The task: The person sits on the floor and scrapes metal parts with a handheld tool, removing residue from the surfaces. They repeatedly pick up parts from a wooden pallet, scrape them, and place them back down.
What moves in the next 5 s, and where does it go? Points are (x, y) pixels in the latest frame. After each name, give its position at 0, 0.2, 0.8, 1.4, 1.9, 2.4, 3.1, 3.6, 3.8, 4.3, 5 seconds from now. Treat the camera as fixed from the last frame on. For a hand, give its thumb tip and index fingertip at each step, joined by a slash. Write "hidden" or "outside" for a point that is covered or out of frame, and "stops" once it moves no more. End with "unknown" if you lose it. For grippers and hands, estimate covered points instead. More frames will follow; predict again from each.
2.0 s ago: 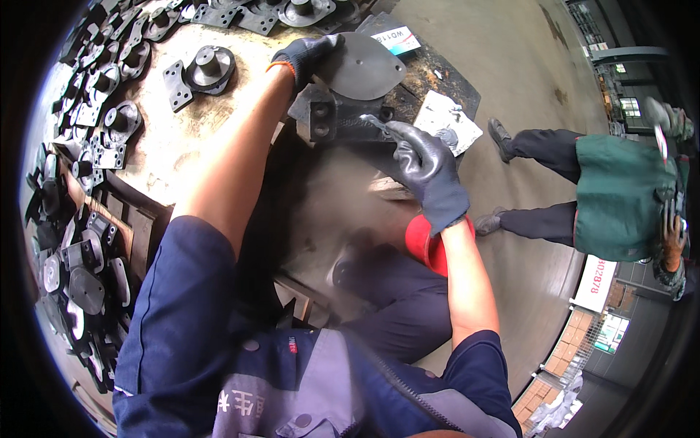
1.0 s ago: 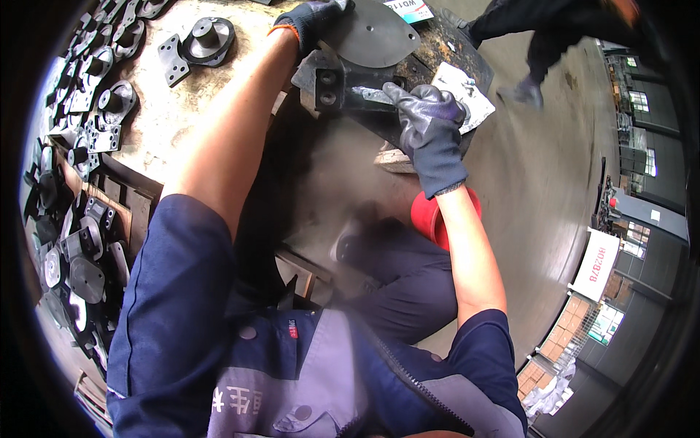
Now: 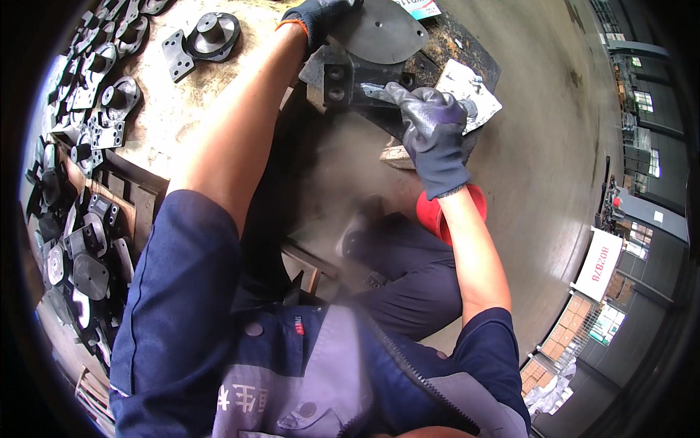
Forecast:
thin metal scraper blade: (382, 93) (385, 92) (406, 95) (419, 98) (477, 130) (473, 131) (466, 119) (414, 93) (410, 95) (409, 94) (398, 96)
right hand: (396, 96)/(410, 112) (401, 96)/(408, 105) (418, 98)/(419, 100) (423, 126)/(421, 114) (484, 145)/(484, 140) (479, 141)/(481, 138) (472, 129)/(470, 121) (423, 121)/(426, 104) (413, 130)/(415, 108) (411, 121)/(417, 105) (401, 120)/(406, 107)

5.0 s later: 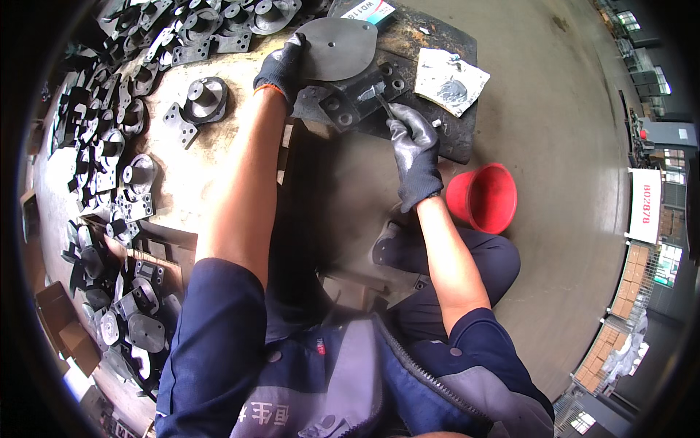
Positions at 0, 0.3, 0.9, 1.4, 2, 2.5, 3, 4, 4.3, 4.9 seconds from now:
thin metal scraper blade: (383, 102) (379, 106) (374, 109) (388, 99) (390, 98) (382, 103) (370, 108) (443, 95) (450, 96) (451, 88)
right hand: (394, 123)/(394, 109) (391, 124)/(390, 112) (389, 131)/(385, 116) (400, 121)/(402, 110) (397, 124)/(399, 108) (391, 124)/(393, 110) (387, 128)/(384, 117) (457, 113)/(445, 105) (466, 109)/(452, 107) (465, 108)/(453, 97)

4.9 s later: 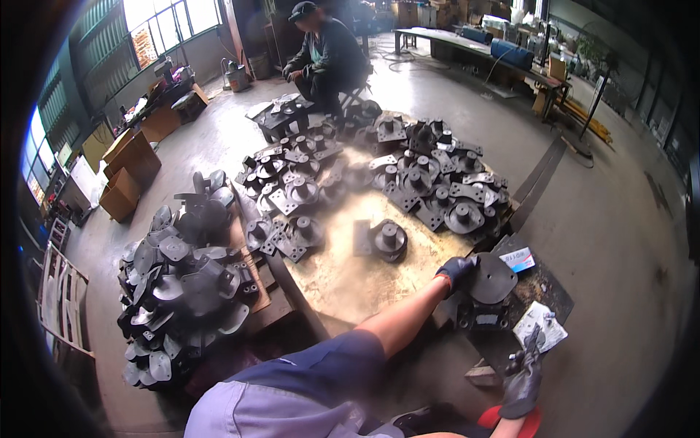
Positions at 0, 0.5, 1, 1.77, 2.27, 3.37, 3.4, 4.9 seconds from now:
thin metal scraper blade: (535, 334) (538, 335) (512, 333) (496, 329) (496, 324) (490, 325) (490, 324) (485, 331)
right hand: (535, 350)/(533, 341) (533, 353)/(534, 340) (508, 352)/(510, 340) (485, 348)/(499, 338) (489, 350)/(502, 330) (484, 341)/(490, 334) (484, 341)/(490, 334) (477, 355)/(486, 341)

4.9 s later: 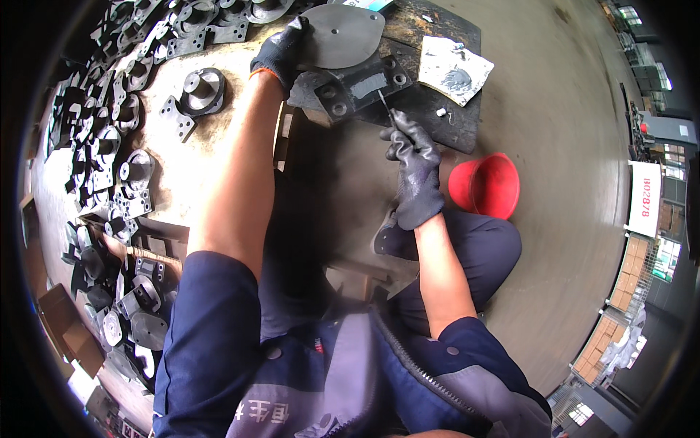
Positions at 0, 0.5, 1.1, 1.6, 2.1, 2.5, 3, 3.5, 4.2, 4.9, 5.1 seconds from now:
thin metal scraper blade: (384, 103) (389, 101) (370, 108) (392, 95) (384, 92) (373, 99) (386, 95) (376, 95) (479, 102) (470, 98) (465, 97)
right hand: (396, 137)/(394, 115) (399, 133)/(400, 109) (386, 134)/(383, 116) (397, 125)/(403, 101) (392, 120)/(396, 101) (380, 125)/(383, 110) (392, 121)/(396, 100) (385, 118)/(390, 104) (487, 121)/(486, 112) (479, 109)/(479, 108) (478, 112)/(476, 108)

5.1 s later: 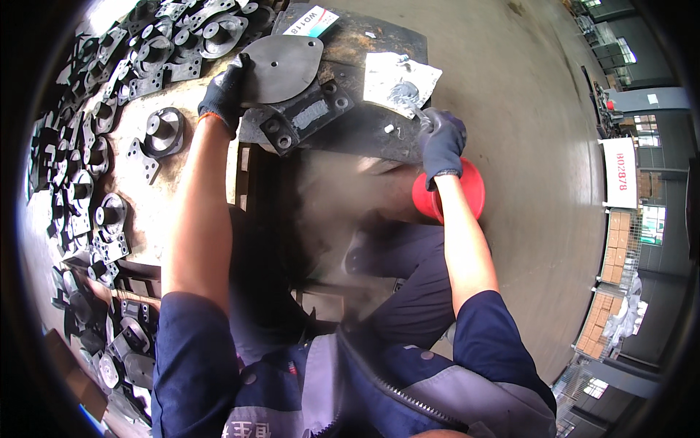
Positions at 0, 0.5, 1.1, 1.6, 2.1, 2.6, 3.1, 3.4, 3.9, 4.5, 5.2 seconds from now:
thin metal scraper blade: (415, 107) (412, 106) (336, 108) (337, 118) (338, 114) (335, 119) (322, 125) (310, 132) (339, 118) (321, 124) (302, 152)
right hand: (429, 121)/(427, 117) (417, 116)/(415, 118) (361, 136)/(350, 115) (356, 143)/(350, 128) (347, 143)/(348, 123) (342, 144)/(344, 131) (333, 149)/(334, 136) (326, 155)/(326, 142) (348, 140)/(351, 129) (331, 149)/(335, 134) (334, 173)/(324, 164)

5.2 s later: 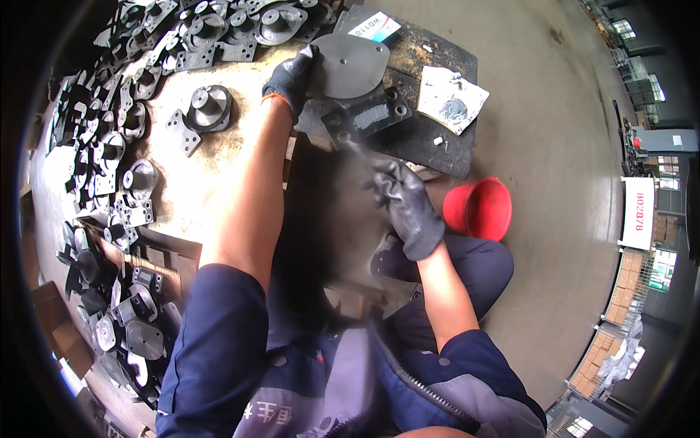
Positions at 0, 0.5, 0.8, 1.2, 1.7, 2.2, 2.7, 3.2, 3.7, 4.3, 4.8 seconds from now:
thin metal scraper blade: (357, 150) (456, 124) (422, 131) (454, 117) (489, 106) (472, 58) (493, 35) (500, 34) (513, 67) (535, 126) (528, 139)
dark metal bracket with oval plate: (353, 87) (353, 89) (344, 81) (361, 89) (256, 139) (132, 363) (171, 415) (167, 395) (175, 416) hidden hidden
left hand: (314, 48)/(319, 65) (320, 52)/(323, 65) (314, 47)/(312, 62) (346, 78)/(341, 78) (250, 139)/(246, 148) (127, 366)/(127, 362) (167, 434)/(169, 427) (161, 412)/(172, 409) (163, 413)/(165, 412) (191, 191)/(184, 181) (199, 120)/(193, 120)
right hand: (385, 175)/(376, 165) (472, 149)/(458, 140) (429, 155)/(417, 150) (464, 143)/(445, 124) (477, 134)/(476, 107) (476, 84)/(465, 69) (500, 53)/(485, 47) (515, 56)/(497, 47) (521, 93)/(508, 85) (536, 151)/(529, 140) (534, 168)/(528, 156)

